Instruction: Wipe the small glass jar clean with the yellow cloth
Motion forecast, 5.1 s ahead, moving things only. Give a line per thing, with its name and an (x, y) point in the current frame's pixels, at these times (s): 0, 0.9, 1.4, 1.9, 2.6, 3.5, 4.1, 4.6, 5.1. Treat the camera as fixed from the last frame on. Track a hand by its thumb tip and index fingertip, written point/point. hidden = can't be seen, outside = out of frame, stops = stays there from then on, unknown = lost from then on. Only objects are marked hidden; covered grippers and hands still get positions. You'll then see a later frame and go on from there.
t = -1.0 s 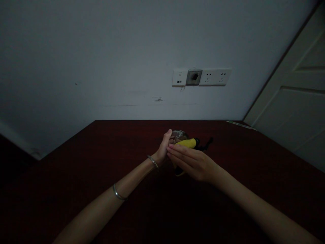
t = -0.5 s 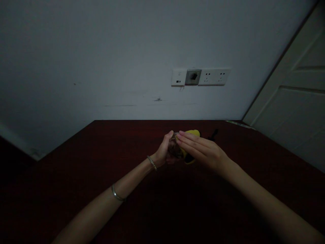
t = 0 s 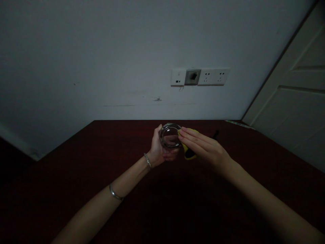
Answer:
small clear glass jar: (170, 137) (174, 135) (174, 135) (175, 138) (176, 142) (172, 134) (179, 137) (175, 144) (173, 135)
yellow cloth with black trim: (190, 143) (185, 148) (185, 146) (185, 147) (189, 143) (186, 148) (187, 148) (191, 142) (188, 147)
right hand: (191, 147)/(178, 139) (178, 159)/(169, 151) (179, 157)/(169, 150) (180, 158)/(170, 150) (186, 156)/(174, 150) (182, 158)/(173, 152) (183, 161)/(172, 153) (189, 152)/(178, 145) (185, 157)/(174, 151)

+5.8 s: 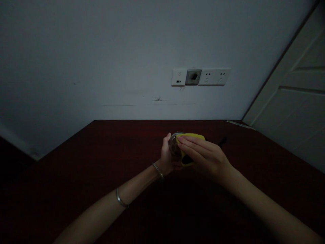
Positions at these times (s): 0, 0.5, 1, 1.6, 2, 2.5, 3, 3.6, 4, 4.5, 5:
small clear glass jar: (176, 146) (174, 137) (175, 143) (173, 135) (176, 145) (172, 136) (175, 142) (175, 145) (174, 136) (163, 127) (171, 128)
yellow cloth with black trim: (190, 145) (186, 150) (190, 145) (185, 149) (190, 147) (188, 148) (191, 145) (189, 147) (187, 151) (190, 145) (172, 166)
left hand: (169, 134)/(184, 145) (163, 128)/(179, 137) (168, 132)/(185, 141) (160, 127)/(178, 138) (172, 132)/(187, 141) (161, 127)/(179, 137) (168, 130)/(184, 137) (170, 131)/(185, 141) (163, 127)/(179, 139) (153, 116)/(170, 128) (163, 121)/(171, 128)
right hand: (189, 153)/(177, 147) (186, 163)/(173, 154) (186, 156)/(176, 150) (185, 162)/(173, 153) (187, 157)/(176, 150) (188, 157)/(175, 151) (189, 154)/(177, 147) (187, 155)/(175, 149) (187, 160)/(173, 154) (195, 149)/(179, 141) (163, 173)/(157, 164)

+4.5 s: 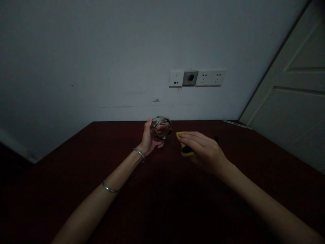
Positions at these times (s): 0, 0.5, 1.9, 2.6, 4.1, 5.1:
small clear glass jar: (161, 128) (169, 130) (174, 139) (176, 140) (235, 145) (231, 148)
yellow cloth with black trim: (187, 146) (171, 166) (173, 167) stops
left hand: (150, 118)/(168, 129) (161, 123)/(169, 129) (175, 151)/(173, 124) (175, 149)/(175, 124) (163, 125)/(160, 121) (162, 128)/(160, 124)
right hand: (191, 149)/(176, 142) (161, 173)/(156, 165) (177, 154)/(175, 132) (177, 152)/(178, 133) (233, 150)/(239, 141) (229, 154)/(235, 145)

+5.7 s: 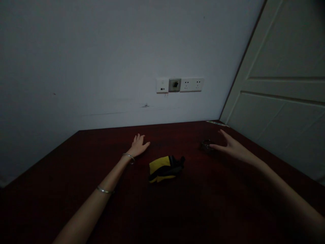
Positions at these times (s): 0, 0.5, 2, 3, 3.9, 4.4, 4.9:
small clear glass jar: (208, 146) (208, 146) (208, 146) (208, 146) (211, 145) (210, 143) (171, 134)
left hand: (149, 143)/(145, 137) (143, 146)/(137, 140) (145, 148)/(141, 143) unknown
right hand: (210, 145)/(216, 130) (172, 152)/(170, 142) (174, 152)/(171, 147) (216, 136)/(221, 125) (209, 151)/(214, 134) (206, 148)/(213, 133) (167, 143)/(173, 124)

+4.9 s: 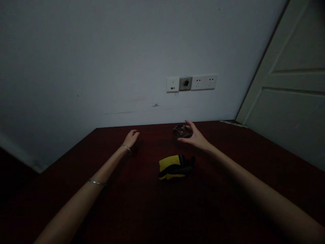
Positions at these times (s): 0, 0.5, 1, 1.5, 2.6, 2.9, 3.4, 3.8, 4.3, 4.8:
small clear glass jar: (183, 131) (135, 144) (132, 149) (132, 149) (135, 149) stops
yellow cloth with black trim: (175, 167) (175, 167) (175, 167) (175, 167) (170, 167) (171, 170) (169, 164) (164, 176) (160, 173) (159, 172)
right hand: (179, 139)/(185, 121) (127, 155)/(135, 134) (126, 160)/(132, 139) (126, 162)/(133, 138) (171, 175)/(166, 172) (166, 165)/(166, 165) (177, 142)/(177, 142) (178, 166)/(173, 159) (178, 173)/(169, 172) (178, 176)/(171, 178)

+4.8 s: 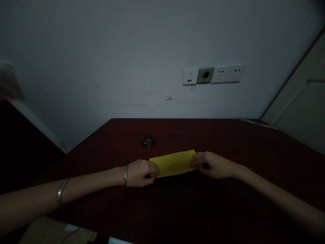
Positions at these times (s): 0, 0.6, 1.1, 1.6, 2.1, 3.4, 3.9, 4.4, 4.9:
yellow cloth with black trim: (173, 165) (175, 167) (175, 167) (174, 146) (172, 141) (141, 160) (137, 159) stops
left hand: (155, 177)/(160, 179) (150, 167)/(145, 168) (149, 165)/(147, 166) (142, 146)/(140, 147) (139, 131)/(135, 132) (137, 155)/(136, 154) (198, 142)/(191, 130) (201, 141)/(192, 133) (199, 141)/(192, 133)
right hand: (198, 170)/(190, 171) (196, 154)/(193, 151) (193, 152)/(191, 148) (202, 139)/(200, 136) (200, 132)/(198, 128) (169, 152)/(171, 150) (208, 143)/(208, 138) unknown

